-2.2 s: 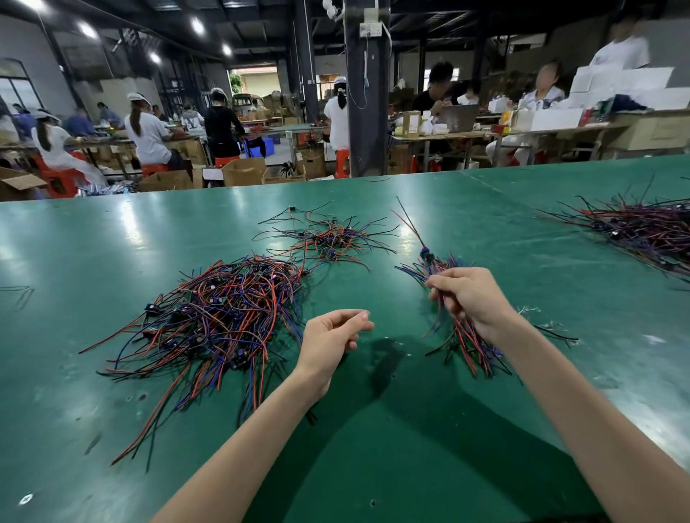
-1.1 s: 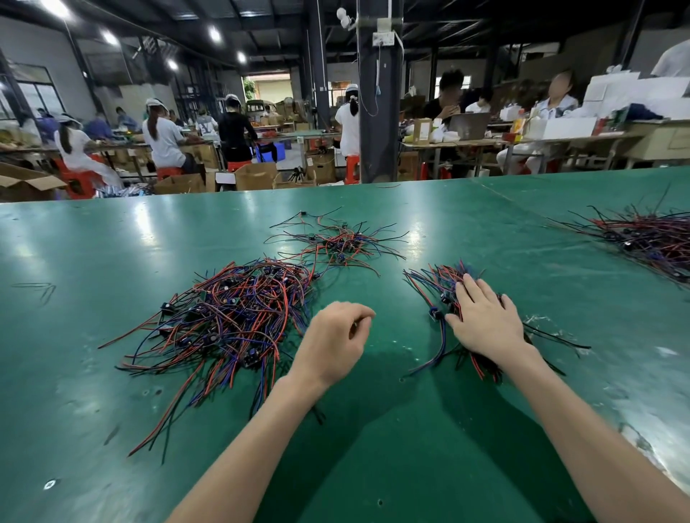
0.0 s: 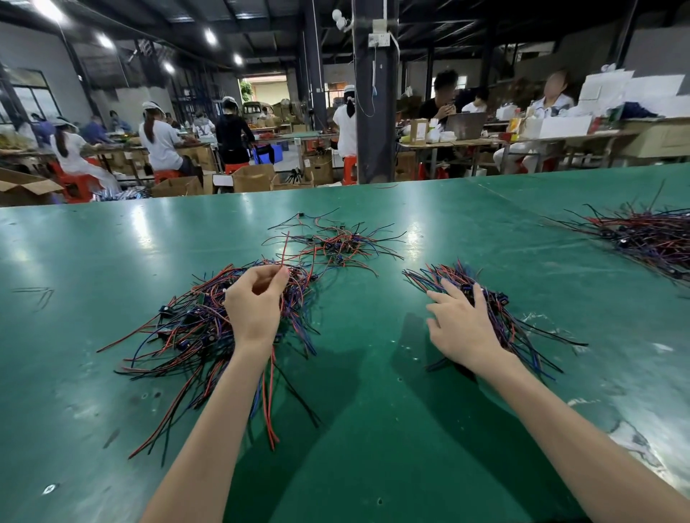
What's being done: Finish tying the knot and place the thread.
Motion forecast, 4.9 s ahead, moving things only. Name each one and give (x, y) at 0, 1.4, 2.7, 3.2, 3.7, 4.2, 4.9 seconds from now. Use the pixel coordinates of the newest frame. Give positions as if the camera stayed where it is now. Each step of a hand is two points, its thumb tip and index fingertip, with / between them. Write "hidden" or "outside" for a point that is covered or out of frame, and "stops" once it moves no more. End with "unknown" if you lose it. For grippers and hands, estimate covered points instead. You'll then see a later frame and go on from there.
small black component with red, black and blue wires: (276, 291) (400, 308) (373, 349) (375, 348) (377, 354) (380, 354) (382, 357)
left hand: (287, 268)/(285, 267) (381, 339)/(396, 342) (376, 317)/(373, 320) (376, 317)/(374, 321) (357, 307)/(359, 317) (351, 300)/(354, 309) (325, 281)/(327, 294)
right hand: (429, 315)/(423, 309) (398, 302)/(390, 296) (365, 339)/(361, 345) (372, 339)/(373, 348) (367, 343)/(374, 356) (370, 342)/(377, 356) (372, 347)/(379, 360)

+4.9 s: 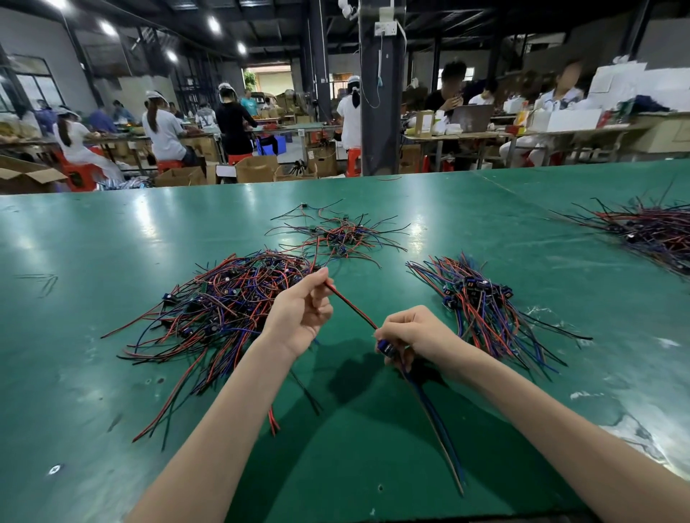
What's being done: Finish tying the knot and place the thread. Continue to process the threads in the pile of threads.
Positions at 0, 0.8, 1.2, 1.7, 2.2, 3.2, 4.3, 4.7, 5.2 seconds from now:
small black component with red, black and blue wires: (385, 347) (387, 354) (385, 330) (381, 343) (379, 350) (379, 358) (392, 310) (390, 305) (363, 293)
left hand: (328, 271)/(331, 283) (319, 263)/(321, 277) (353, 278)/(356, 289) (356, 285)/(356, 294) (326, 276)/(333, 283) (317, 278)/(327, 274) (396, 323)/(405, 325) (395, 322)/(406, 322) (371, 305)/(379, 308)
right hand: (375, 337)/(382, 350) (372, 343)/(380, 355) (376, 317)/(377, 331) (370, 329)/(374, 343) (368, 336)/(373, 351) (368, 347)/(374, 361) (390, 294)/(381, 300) (389, 293)/(379, 296) (376, 315)/(369, 323)

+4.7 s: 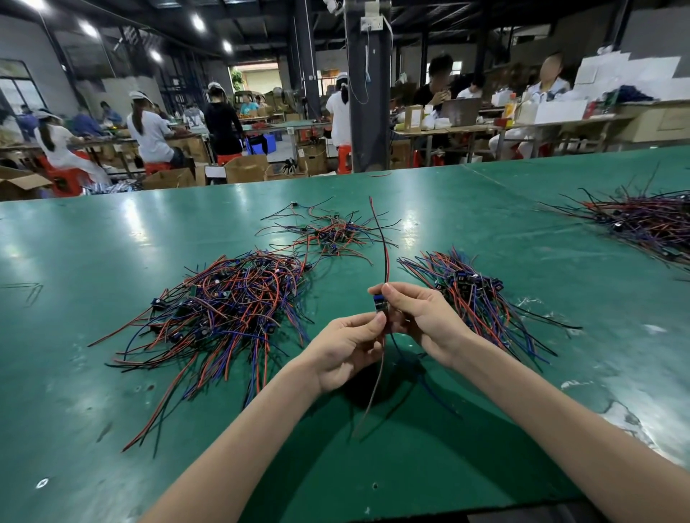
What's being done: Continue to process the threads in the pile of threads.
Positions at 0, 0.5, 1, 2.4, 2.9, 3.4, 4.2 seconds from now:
small black component with red, black and blue wires: (381, 302) (353, 291) (356, 299) (359, 299) (340, 289) (326, 281) (301, 273)
left hand: (386, 319)/(397, 319) (362, 303)/(370, 305) (363, 310)/(373, 312) (369, 306)/(372, 310) (351, 292)/(353, 295) (338, 282)/(340, 294) (312, 273)/(315, 283)
right hand: (380, 290)/(369, 294) (367, 312)/(361, 321) (360, 332)/(360, 337) (365, 335)/(361, 341) (360, 335)/(360, 340) (361, 336)/(357, 344) (359, 338)/(349, 345)

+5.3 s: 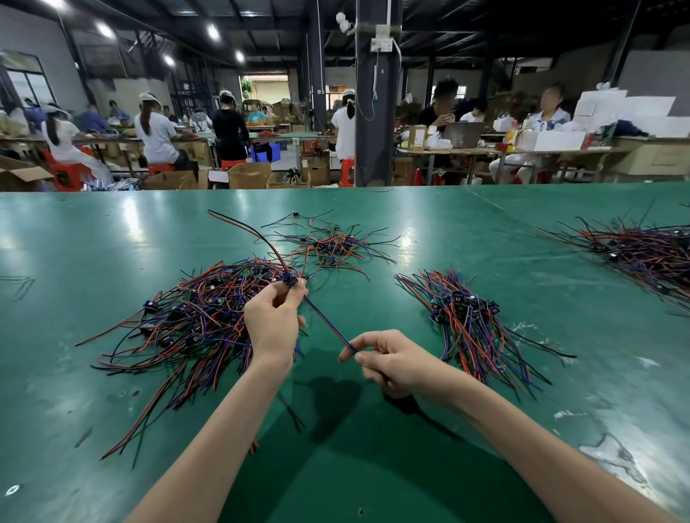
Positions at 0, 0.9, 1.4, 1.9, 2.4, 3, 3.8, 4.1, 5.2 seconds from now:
small black component with red, black and blue wires: (290, 278) (349, 307) (297, 286) (297, 285) (347, 315) (444, 290) hidden hidden hidden
left hand: (299, 279)/(304, 284) (359, 314)/(364, 320) (310, 289)/(311, 293) (312, 289)/(313, 292) (359, 320)/(364, 326) (360, 314)/(366, 324) (363, 327)/(371, 330) (345, 315)/(346, 304) (395, 337)/(400, 330)
right hand: (357, 353)/(341, 359) (357, 338)/(364, 344) (348, 358)/(356, 360) (348, 352)/(350, 366) (354, 347)/(358, 349) (435, 294)/(440, 299) (416, 320)/(420, 298) (423, 321)/(424, 302) (393, 300)/(375, 317)

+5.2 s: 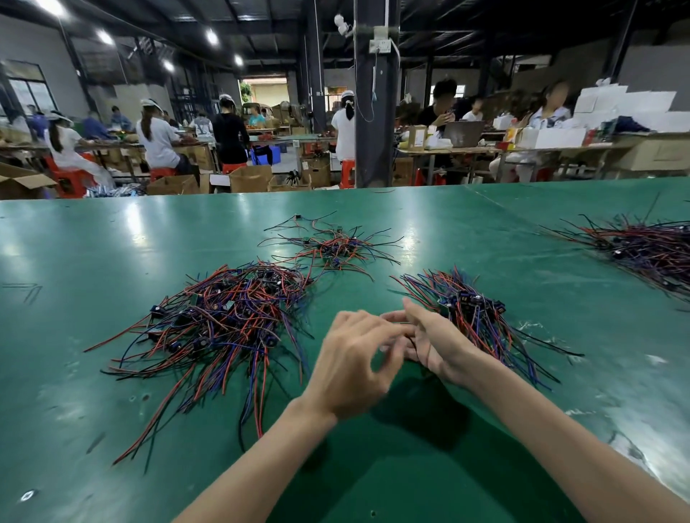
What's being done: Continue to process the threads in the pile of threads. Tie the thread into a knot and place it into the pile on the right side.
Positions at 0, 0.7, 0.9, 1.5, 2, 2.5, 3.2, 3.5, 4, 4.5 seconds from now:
small black component with red, black and blue wires: (408, 341) (346, 342) (337, 334) (366, 331) (367, 349) (380, 343) (384, 355) (388, 359) stops
left hand: (402, 338)/(407, 331) (350, 325)/(339, 324) (345, 331)/(344, 324) (363, 319)/(360, 318) (359, 310)/(354, 320) (360, 309)/(352, 321) (361, 317)/(350, 336) (369, 321)/(356, 340) (351, 311)/(351, 325) (343, 307)/(340, 324)
right hand: (399, 301)/(381, 318) (377, 364)/(362, 354) (371, 365)/(356, 363) (372, 328)/(365, 341) (368, 355)/(369, 350) (367, 335)/(361, 342) (365, 346)/(371, 353) (370, 351)/(374, 360) stops

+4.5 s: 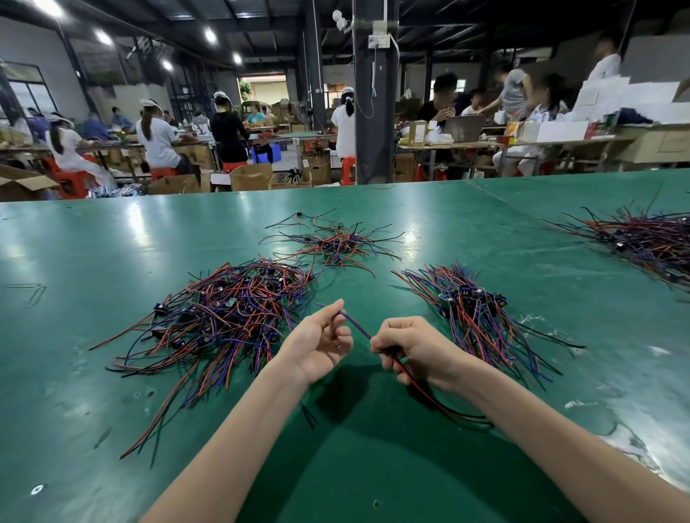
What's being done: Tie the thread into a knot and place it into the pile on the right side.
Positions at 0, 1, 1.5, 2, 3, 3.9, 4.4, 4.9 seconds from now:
small black component with red, black and blue wires: (391, 352) (391, 353) (391, 356) (393, 359) (393, 329) (367, 310) (334, 301) (324, 295)
left hand: (344, 302)/(342, 318) (325, 296)/(320, 308) (321, 295)/(320, 303) (308, 291)/(310, 301) (396, 330)/(395, 339) (374, 316)/(374, 321) (341, 299)/(343, 309) (330, 292)/(332, 302)
right hand: (370, 345)/(379, 350) (372, 348)/(382, 351) (375, 351)/(383, 355) (375, 356)/(382, 361) (380, 313)/(383, 322) (363, 345)/(362, 348) (358, 365)/(361, 370) (357, 368)/(355, 370)

